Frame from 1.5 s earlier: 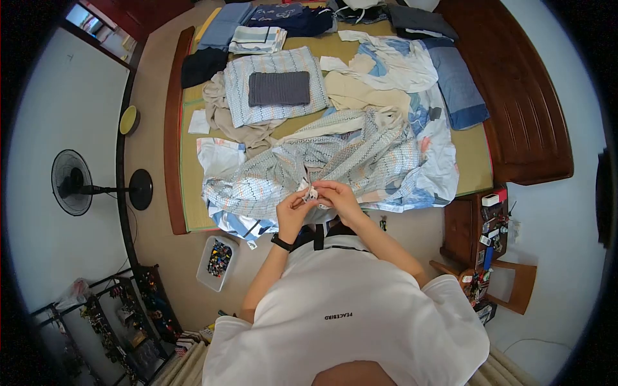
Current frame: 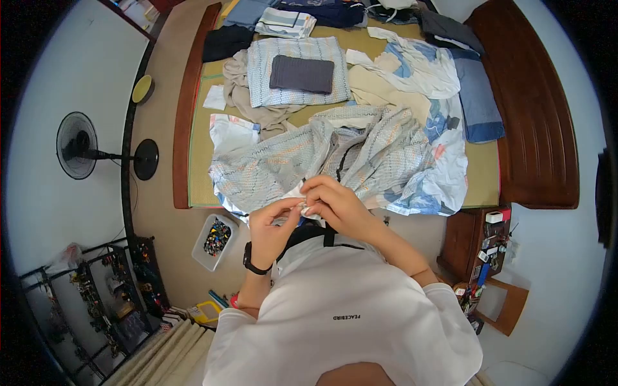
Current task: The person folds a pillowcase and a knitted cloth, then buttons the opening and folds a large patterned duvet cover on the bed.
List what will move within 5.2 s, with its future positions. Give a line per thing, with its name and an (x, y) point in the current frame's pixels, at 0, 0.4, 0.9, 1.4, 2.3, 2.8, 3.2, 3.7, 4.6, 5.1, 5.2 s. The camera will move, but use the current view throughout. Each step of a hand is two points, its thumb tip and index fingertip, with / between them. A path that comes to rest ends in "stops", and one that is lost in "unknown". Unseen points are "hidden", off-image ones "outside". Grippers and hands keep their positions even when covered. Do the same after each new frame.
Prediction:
zigzag patterned duvet cover: (323, 159) (319, 161) (317, 159) (322, 154) (320, 153) (321, 154) (320, 153) (320, 153) (343, 151) (325, 172) (318, 176)
left hand: (296, 209)/(298, 201) (299, 211)/(301, 205) (291, 199)/(293, 193) (312, 199)/(311, 194) (305, 200)/(301, 186) (306, 202)/(297, 182) (303, 199)/(299, 186) (303, 201)/(302, 193) (311, 217)/(305, 210) (222, 257)/(214, 249) (187, 289)/(176, 280)
right hand: (311, 210)/(314, 204) (312, 209)/(315, 200) (316, 203)/(317, 197) (318, 193)/(319, 187) (321, 194)/(321, 190) (315, 197)/(315, 191) (313, 198)/(317, 192) (313, 199)/(317, 194) (318, 211)/(321, 201) (374, 177)/(366, 168) (380, 178)/(372, 167)

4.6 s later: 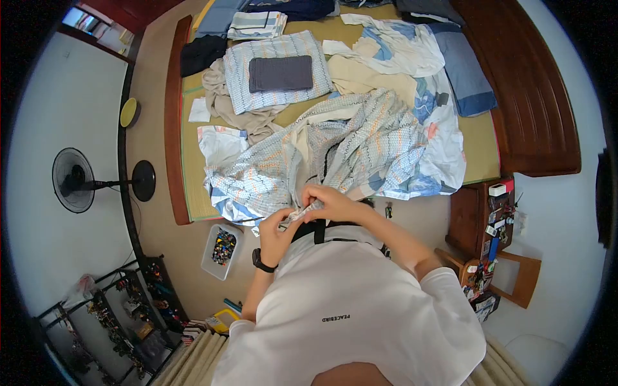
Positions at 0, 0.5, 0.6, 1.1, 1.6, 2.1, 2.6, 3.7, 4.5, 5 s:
zigzag patterned duvet cover: (323, 150) (307, 174) (300, 179) (334, 160) (353, 159) (341, 151) (346, 152) (348, 152) (341, 156) (346, 151)
left hand: (300, 221)/(293, 214) (210, 277)/(201, 271) (180, 311)/(169, 304) (167, 294)/(160, 291) (251, 237)/(245, 234) (256, 264)/(249, 260) (265, 250)/(257, 244) (267, 247)/(260, 242) stops
right hand: (306, 214)/(309, 203) (363, 168)/(354, 160) (371, 168)/(361, 158) (421, 171)/(423, 152) (405, 205)/(406, 193) (397, 148)/(396, 144) (387, 157)/(388, 151) (384, 176)/(382, 174) (377, 197)/(376, 185) (407, 160)/(405, 155)

